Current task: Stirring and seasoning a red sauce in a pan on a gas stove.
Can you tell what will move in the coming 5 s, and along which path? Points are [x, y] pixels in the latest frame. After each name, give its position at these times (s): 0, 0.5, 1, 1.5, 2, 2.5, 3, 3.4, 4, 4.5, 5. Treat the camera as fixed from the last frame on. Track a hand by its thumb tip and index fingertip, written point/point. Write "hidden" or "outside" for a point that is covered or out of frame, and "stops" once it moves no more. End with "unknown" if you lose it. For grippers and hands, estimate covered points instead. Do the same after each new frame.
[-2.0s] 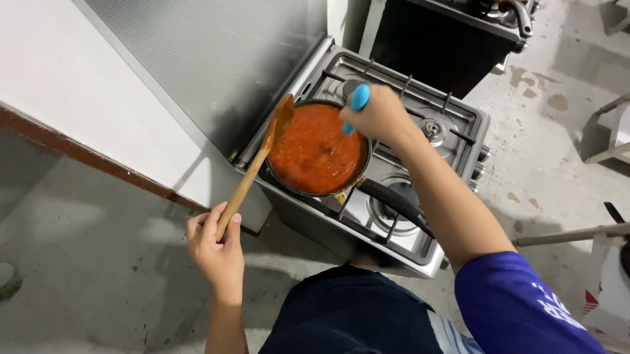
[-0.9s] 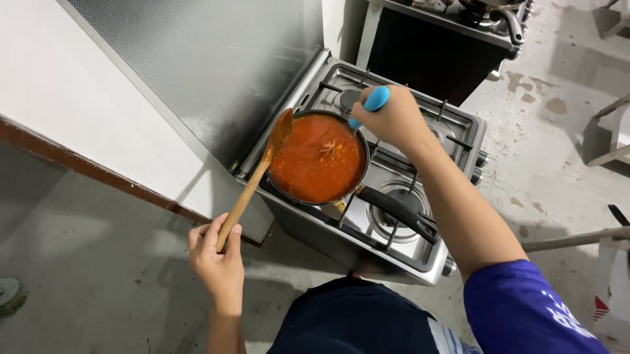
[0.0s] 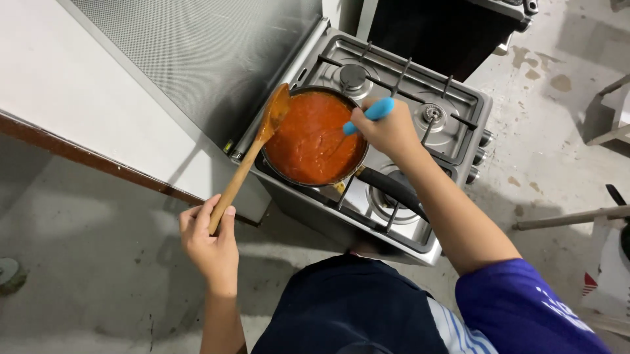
wooden spoon: [249, 159] [242, 158] [245, 159] [240, 162] [238, 163] [232, 161] [236, 164] [236, 166] [240, 167] [236, 162] [236, 163]
wire whisk with blue handle: [348, 129] [329, 148] [307, 132] [318, 114] [331, 87] [290, 109] [305, 97] [299, 94] [352, 87] [363, 141] [320, 145]
left hand: [231, 208]/[218, 196] [228, 208]/[214, 197] [228, 209]/[214, 199] [225, 209]/[211, 200] stops
right hand: [355, 113]/[360, 123] [325, 138]/[337, 143] [299, 124]/[314, 127] [316, 98]/[325, 103] [327, 68]/[339, 75] [286, 106]/[293, 108] [303, 93]/[308, 94] [296, 87]/[299, 86] [351, 68]/[370, 78] [367, 121]/[374, 133] [325, 142]/[329, 146]

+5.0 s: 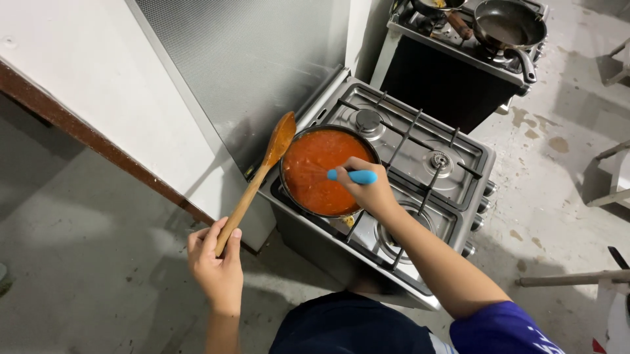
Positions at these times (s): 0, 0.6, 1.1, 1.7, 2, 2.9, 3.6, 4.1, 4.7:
wooden spoon: [255, 185] [254, 187] [253, 186] [255, 186] [259, 186] [268, 189] [277, 196] [274, 197] [271, 189]
wire whisk with blue handle: [333, 174] [349, 148] [333, 146] [336, 179] [329, 166] [378, 188] [354, 203] [352, 202] [362, 191]
left hand: [238, 231]/[225, 219] [237, 231]/[224, 220] [236, 231]/[223, 220] [239, 232]/[226, 220] [242, 230]/[229, 220] [250, 223]/[241, 216] [253, 222]/[248, 219] [242, 222]/[238, 220] [240, 218]/[234, 214]
right hand: [337, 171]/[340, 175] [355, 143]/[358, 146] [338, 143]/[339, 145] [341, 178]/[341, 175] [334, 168]/[336, 167] [388, 193]/[387, 187] [363, 218]/[359, 206] [362, 226]/[353, 210] [373, 219]/[364, 204]

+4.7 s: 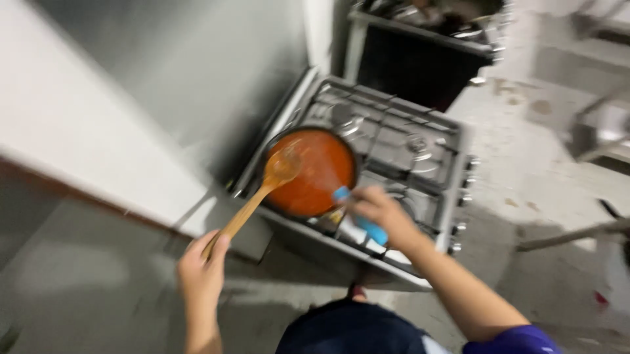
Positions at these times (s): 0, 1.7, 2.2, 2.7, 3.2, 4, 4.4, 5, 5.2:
wooden spoon: [252, 203] [265, 233] [282, 220] [277, 217] [272, 219] [284, 210] [277, 215] [280, 229] [282, 229]
wire whisk with blue handle: [341, 194] [363, 197] [359, 197] [370, 182] [364, 200] [360, 216] [355, 185] [346, 189] [342, 214]
left hand: [224, 237]/[217, 234] [265, 289]/[253, 285] [274, 256]/[259, 257] [269, 256]/[256, 256] [264, 253]/[251, 256] [266, 256]/[283, 256] [264, 264]/[281, 263] [274, 275]/[289, 277] [277, 271]/[292, 273]
right hand: [356, 220]/[344, 206] [376, 215]/[362, 207] [374, 214]/[361, 206] [385, 203]/[370, 193] [386, 217]/[367, 213] [385, 230]/[364, 226] [376, 203]/[358, 198] [368, 207]/[351, 205] [369, 229]/[351, 229]

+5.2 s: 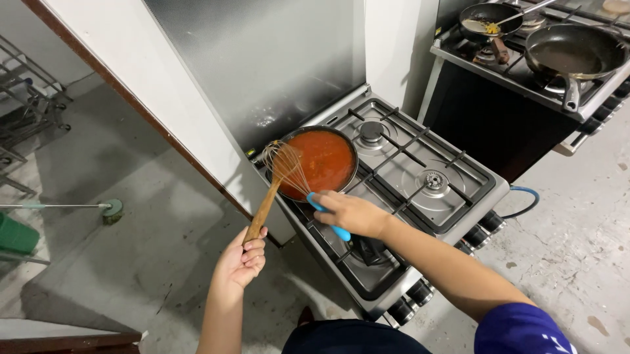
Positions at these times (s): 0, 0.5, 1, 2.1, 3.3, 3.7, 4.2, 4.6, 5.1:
wooden spoon: [270, 196] [270, 196] [263, 196] [250, 195] [257, 201] [248, 193] [246, 191] [242, 197] [247, 200]
wire whisk with blue handle: [312, 198] [309, 187] [313, 198] [338, 176] [313, 167] [316, 166] [320, 155] [311, 155] [320, 139]
left hand: [251, 225]/[261, 232] [248, 228]/[261, 235] [246, 227]/[256, 232] [225, 232]/[246, 238] [239, 237]/[236, 233] [229, 231]/[222, 222] [224, 231]/[219, 224] [220, 234]/[217, 227] [226, 238]/[221, 233]
right hand: [332, 221]/[316, 214] [329, 211]/[315, 204] [332, 224]/[320, 218] [340, 182]/[340, 171] [308, 157]/[322, 159] [313, 160]/[324, 165] [316, 145]/[328, 150] [310, 148]/[321, 156] [316, 136]/[327, 141]

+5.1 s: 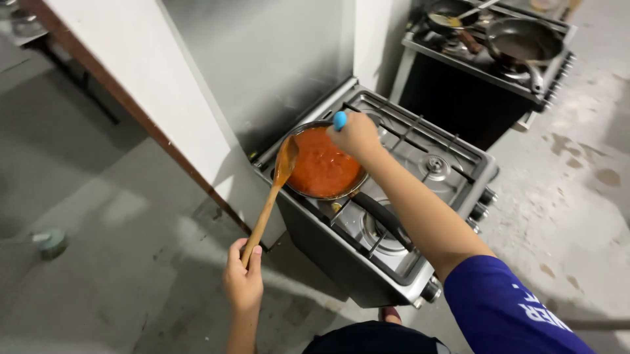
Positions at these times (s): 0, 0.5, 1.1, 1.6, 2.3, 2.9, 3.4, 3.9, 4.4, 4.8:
wooden spoon: [270, 203] [281, 206] [286, 207] [288, 205] [287, 210] [276, 219] [275, 221] stops
wire whisk with blue handle: [335, 132] [326, 144] [332, 141] [327, 144] [335, 140] [342, 130] [322, 134] [329, 144] [343, 136] [340, 145]
left hand: [257, 245]/[247, 241] [285, 248]/[272, 250] [297, 250]/[282, 252] [295, 248]/[282, 250] [293, 254]/[281, 254] [280, 264]/[267, 265] [280, 267]/[270, 267] stops
right hand: [332, 129]/[341, 133] [322, 139]/[337, 137] [330, 135]/[340, 136] [319, 143]/[324, 145] [328, 136]/[336, 134] [340, 119]/[346, 124] [320, 123]/[329, 126] [323, 136]/[329, 133] [340, 124]/[350, 128] [338, 130]/[345, 134]

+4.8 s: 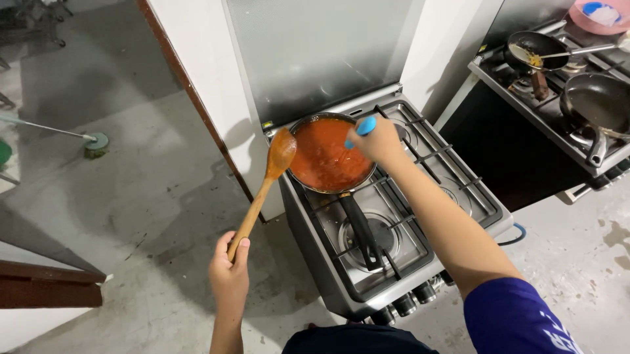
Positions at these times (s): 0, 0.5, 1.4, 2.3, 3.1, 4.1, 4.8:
wooden spoon: [260, 197] [254, 198] [271, 193] [296, 200] [310, 214] [315, 223] [264, 241]
wire whisk with blue handle: [349, 144] [364, 137] [338, 150] [372, 137] [369, 136] [377, 124] [356, 126]
left hand: [245, 239]/[238, 235] [239, 242]/[233, 238] [254, 240]/[253, 234] [283, 256]/[293, 249] [313, 273]/[322, 263] [318, 271]/[325, 269] [264, 291]/[274, 284]
right hand: [352, 128]/[359, 135] [358, 128]/[364, 133] [337, 140]/[346, 141] [369, 128]/[376, 131] [369, 129]/[375, 129] [377, 105]/[383, 114] [353, 110]/[363, 117]

